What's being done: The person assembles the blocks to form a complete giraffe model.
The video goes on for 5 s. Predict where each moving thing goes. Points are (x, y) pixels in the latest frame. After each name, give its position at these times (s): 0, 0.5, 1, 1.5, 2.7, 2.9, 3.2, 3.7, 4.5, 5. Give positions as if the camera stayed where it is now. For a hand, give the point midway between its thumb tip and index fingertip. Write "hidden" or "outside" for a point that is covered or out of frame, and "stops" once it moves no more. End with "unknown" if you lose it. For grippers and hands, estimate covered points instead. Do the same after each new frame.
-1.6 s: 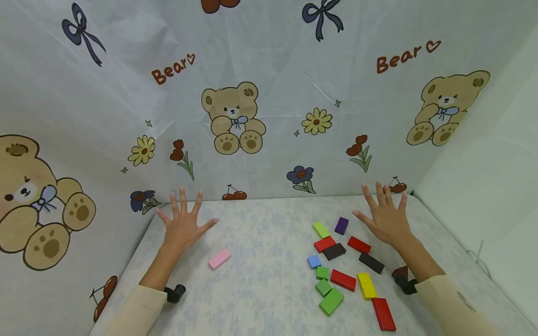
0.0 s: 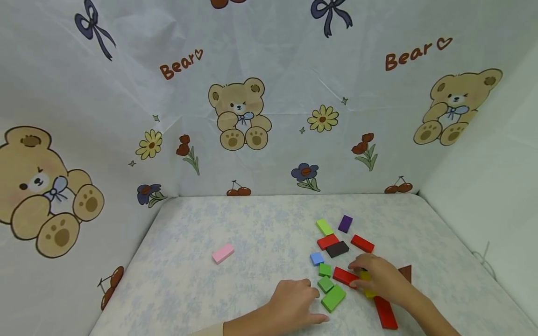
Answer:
green rectangular block: (334, 298) (334, 298) (335, 298) (325, 298) (260, 264) stops
red rectangular block: (345, 277) (345, 277) (344, 278) (345, 275) (306, 264) (295, 267) (283, 274) (275, 279) (271, 279) (263, 276)
left hand: (327, 315) (329, 317) (334, 314) (316, 308) (256, 271) (256, 269) (257, 267) (257, 260) stops
right hand: (352, 282) (351, 284) (351, 284) (351, 282) (312, 270) (301, 273) (288, 279) (280, 285) (280, 283) (273, 281)

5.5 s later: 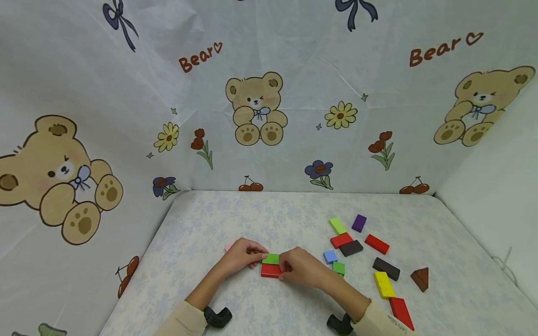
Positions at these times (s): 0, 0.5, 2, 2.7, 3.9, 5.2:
lime green rectangular block: (338, 226) (338, 226) (336, 224) (336, 224) (313, 242) (295, 262)
right hand: (285, 277) (287, 275) (344, 228) (343, 228) (320, 247) (303, 265)

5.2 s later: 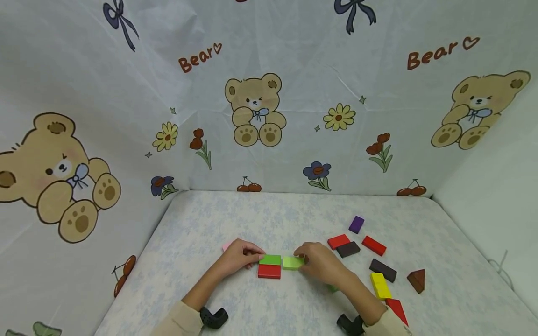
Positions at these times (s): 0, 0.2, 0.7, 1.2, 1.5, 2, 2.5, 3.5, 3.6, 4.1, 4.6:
red rectangular block: (338, 241) (338, 241) (338, 241) (338, 241) (338, 241) (338, 241) (338, 241) (330, 244) (328, 243) (320, 245) (306, 258)
right hand: (300, 266) (302, 266) (299, 265) (298, 264) (299, 264) (320, 243) (341, 239) (337, 246) (336, 247) (328, 249) (314, 262)

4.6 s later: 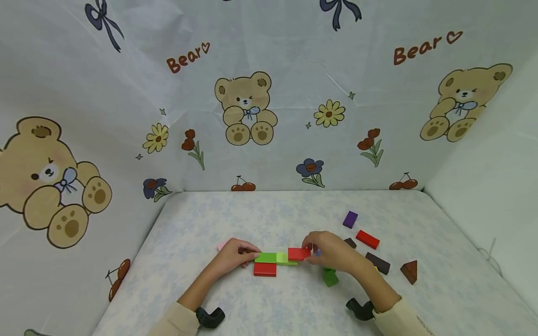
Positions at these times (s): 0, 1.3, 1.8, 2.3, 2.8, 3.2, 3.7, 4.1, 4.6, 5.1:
red rectangular block: (299, 254) (292, 272) (288, 270) stops
dark brown rectangular block: (349, 243) (349, 243) (349, 243) (349, 243) (349, 243) (349, 243) (349, 243) (337, 250) stops
right hand: (308, 258) (303, 277) (301, 278) (298, 277) (299, 276) (313, 257) (341, 240) (347, 246) (344, 247) (346, 250)

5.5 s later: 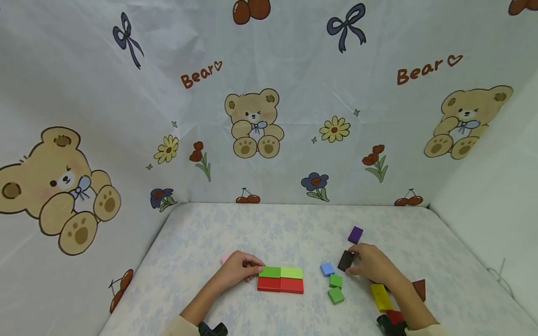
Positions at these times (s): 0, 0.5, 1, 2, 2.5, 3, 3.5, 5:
dark brown rectangular block: (346, 260) (345, 258) (336, 251) (299, 271) (278, 300) (273, 310) (270, 309) (260, 298)
right hand: (352, 265) (352, 263) (342, 254) (305, 278) (284, 308) (279, 320) (274, 320) (263, 309)

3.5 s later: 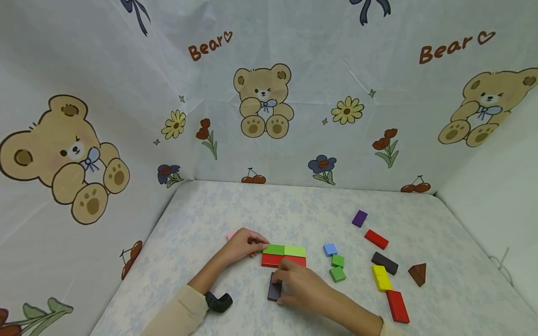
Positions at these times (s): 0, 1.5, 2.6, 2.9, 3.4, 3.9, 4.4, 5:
dark brown rectangular block: (275, 287) (265, 276) stops
right hand: (278, 297) (268, 287) (347, 260) (372, 257) (392, 266) (390, 270) (385, 266) (385, 263)

